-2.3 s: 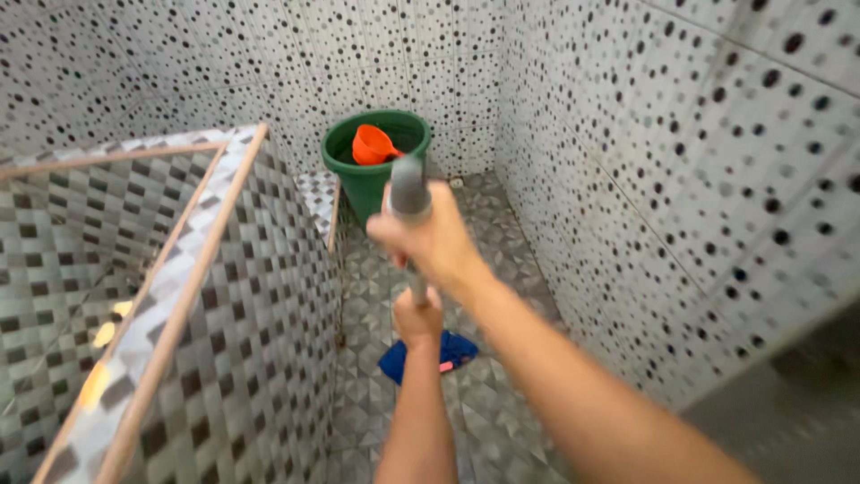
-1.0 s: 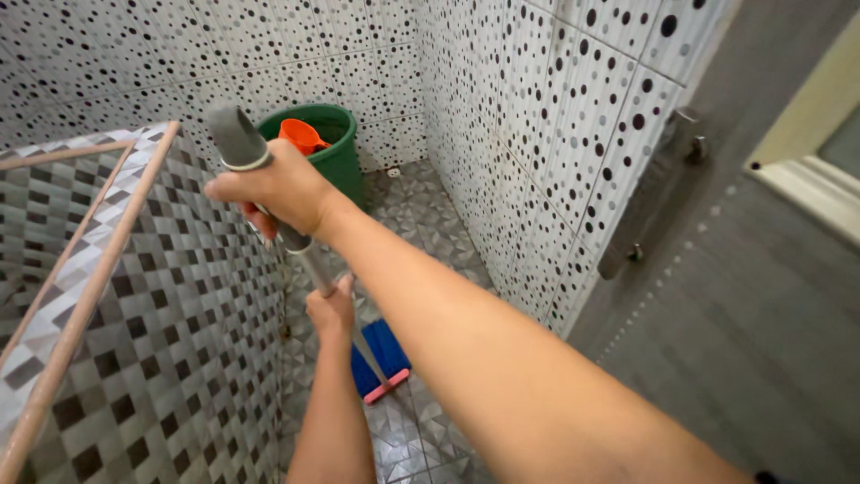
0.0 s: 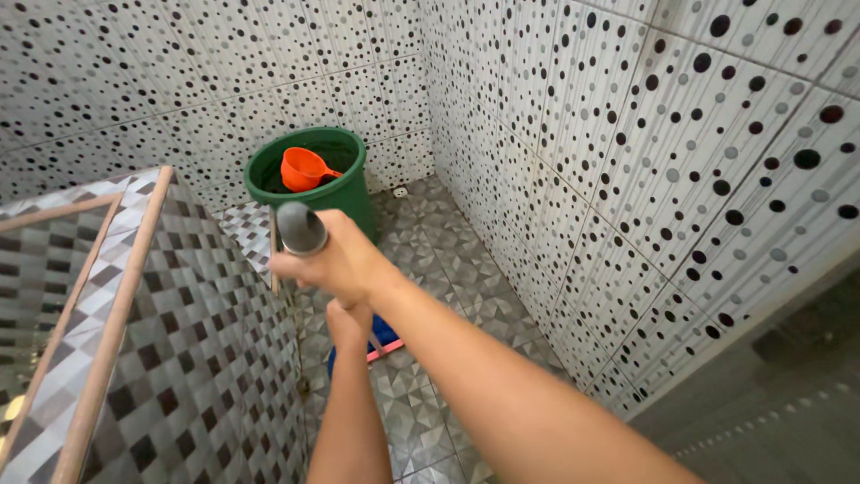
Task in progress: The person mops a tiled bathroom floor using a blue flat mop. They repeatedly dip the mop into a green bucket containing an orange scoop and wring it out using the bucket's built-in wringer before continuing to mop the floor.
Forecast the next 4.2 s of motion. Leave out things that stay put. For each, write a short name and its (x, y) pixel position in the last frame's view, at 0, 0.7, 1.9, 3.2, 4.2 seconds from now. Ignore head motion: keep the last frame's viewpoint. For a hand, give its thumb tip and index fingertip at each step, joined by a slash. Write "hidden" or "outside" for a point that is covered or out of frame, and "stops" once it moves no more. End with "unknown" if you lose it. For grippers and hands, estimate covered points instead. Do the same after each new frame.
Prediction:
blue flat mop with grey handle: (344, 296) (349, 320) (340, 287) (376, 350) (376, 301)
left hand: (366, 284)/(356, 288) (366, 306)/(364, 321) (369, 280)/(358, 272) (386, 322)/(386, 334) (390, 296)/(388, 306)
right hand: (273, 264)/(287, 263) (257, 254)/(282, 260) (269, 253)/(277, 250) (257, 260)/(283, 270) (272, 184)/(305, 214)

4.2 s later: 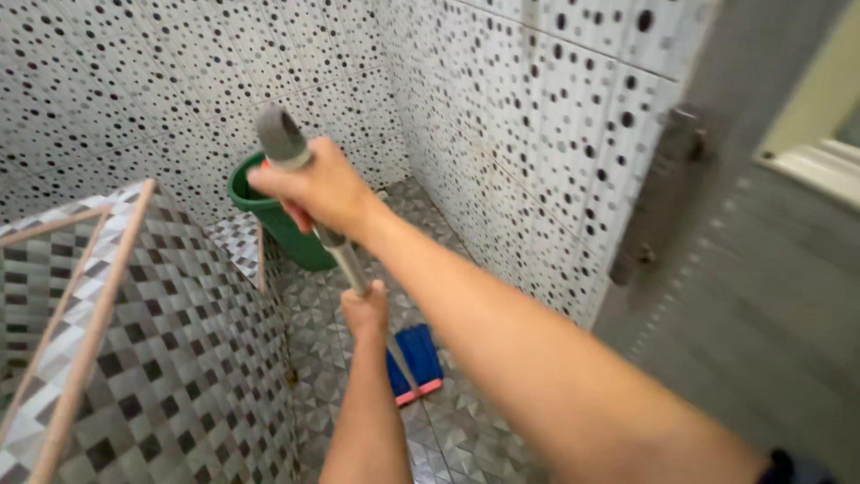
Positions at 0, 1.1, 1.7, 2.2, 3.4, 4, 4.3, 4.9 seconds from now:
blue flat mop with grey handle: (356, 280) (360, 288) (356, 206) (395, 291) (391, 247) (394, 277) (394, 288) (393, 257)
left hand: (376, 283)/(375, 293) (373, 266)/(372, 269) (385, 207)/(372, 212) (405, 292)/(405, 301) (417, 254)/(410, 261) (407, 276)/(408, 286) (404, 285)/(407, 294) (409, 259)/(410, 264)
right hand: (254, 176)/(281, 198) (321, 244)/(337, 231) (306, 136)/(325, 148) (316, 192)/(339, 217) (334, 185)/(351, 194) (313, 161)/(324, 169) (315, 197)/(332, 201) (347, 191)/(356, 193)

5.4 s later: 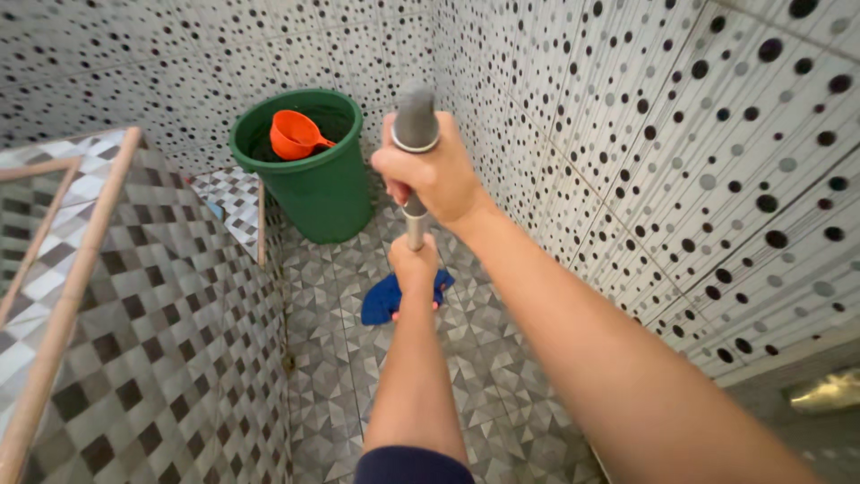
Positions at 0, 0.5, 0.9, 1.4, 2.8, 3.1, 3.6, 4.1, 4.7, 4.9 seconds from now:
blue flat mop with grey handle: (415, 235) (428, 265) (416, 298) (393, 282) (395, 298) (388, 279) (428, 240) (441, 236) (435, 225) (453, 202)
left hand: (425, 233)/(424, 241) (430, 255)/(426, 263) (419, 278)/(415, 287) (410, 266)/(405, 266) (412, 272)/(405, 263) (418, 244)/(410, 233) (449, 241)/(436, 246) (446, 227)/(440, 238) (474, 208)/(470, 209) (489, 204)/(479, 210)
right hand: (380, 156)/(397, 166) (397, 112)/(416, 125) (361, 204)/(384, 208) (364, 254)/(384, 259) (344, 283)/(366, 279) (350, 253)/(372, 254) (409, 184)/(424, 193) (410, 114)/(426, 140) (396, 179)/(417, 187) (416, 150)/(436, 159)

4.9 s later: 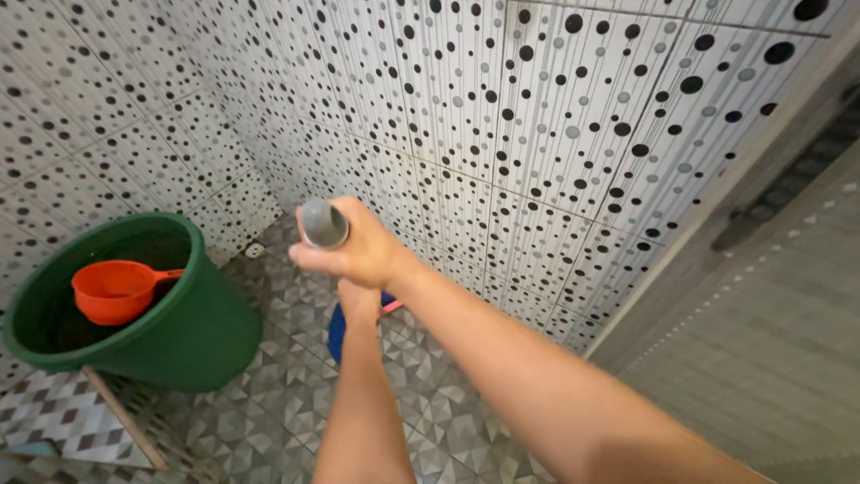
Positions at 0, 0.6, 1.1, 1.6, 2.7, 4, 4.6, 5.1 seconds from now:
blue flat mop with grey handle: (349, 277) (378, 260) (387, 269) (377, 257) (403, 292) (448, 324) (381, 380) (346, 398)
left hand: (380, 256)/(372, 265) (390, 253)/(385, 264) (397, 263)/(394, 271) (401, 246)/(390, 242) (397, 276)/(400, 284) (424, 309)/(418, 319) (364, 354)/(366, 361) (343, 368)/(327, 355)
right hand: (292, 256)/(318, 253) (305, 135)/(325, 153) (328, 202)/(339, 207) (320, 217)/(335, 220) (363, 228)/(378, 227) (488, 276)/(487, 274) (298, 383)/(316, 380) (355, 437)/(355, 420)

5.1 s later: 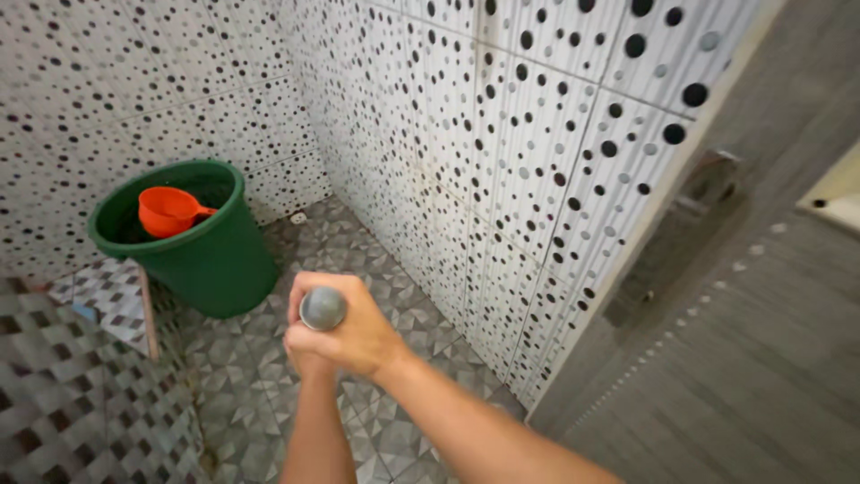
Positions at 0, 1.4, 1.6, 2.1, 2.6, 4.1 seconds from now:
blue flat mop with grey handle: (320, 329) (269, 386) (275, 341) (283, 346) (272, 372) (250, 408)
left hand: (337, 315)/(329, 302) (326, 315)/(321, 317) (281, 331)/(286, 319) (301, 334)/(302, 343) (289, 349)/(295, 359) (271, 373)/(275, 385)
right hand: (294, 337)/(301, 327) (224, 450)/(209, 423) (236, 389)/(254, 374) (179, 308)/(215, 311) (94, 286)/(141, 302) (67, 350)/(118, 353)

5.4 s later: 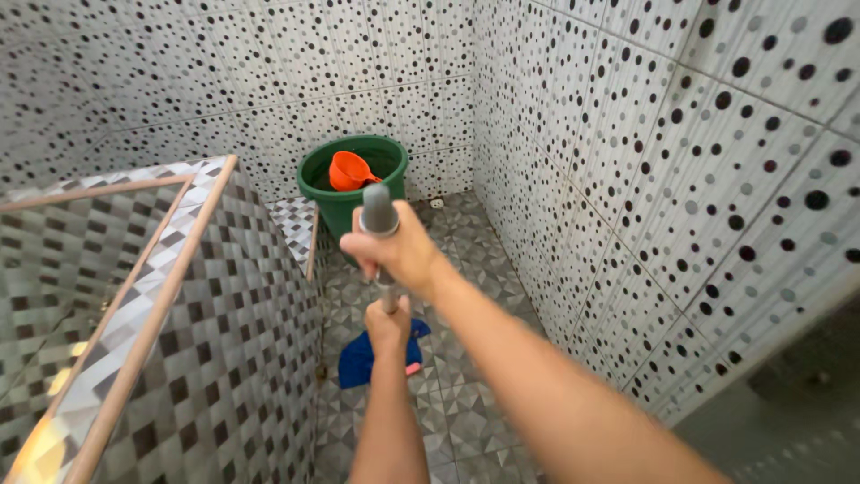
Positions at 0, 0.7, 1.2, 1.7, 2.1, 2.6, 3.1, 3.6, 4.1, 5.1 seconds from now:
blue flat mop with grey handle: (388, 298) (392, 333) (375, 329) (377, 295) (382, 323) (400, 327) (392, 316) (386, 294) (388, 320) (377, 316)
left hand: (404, 297)/(400, 305) (403, 315)/(402, 330) (355, 287)/(359, 295) (404, 280)/(400, 285) (396, 311)/(395, 318) (414, 315)/(411, 321) (416, 297)/(407, 294) (409, 291)/(401, 294) (405, 306)/(398, 316) (395, 284)/(380, 269)
right hand: (344, 244)/(367, 255) (326, 248)/(345, 267) (333, 287)/(354, 293) (330, 251)/(347, 258) (319, 277)/(331, 289) (340, 266)/(359, 287) (354, 285)/(372, 288) (341, 257)/(350, 263) (314, 240)/(338, 252) (357, 299)/(362, 299)

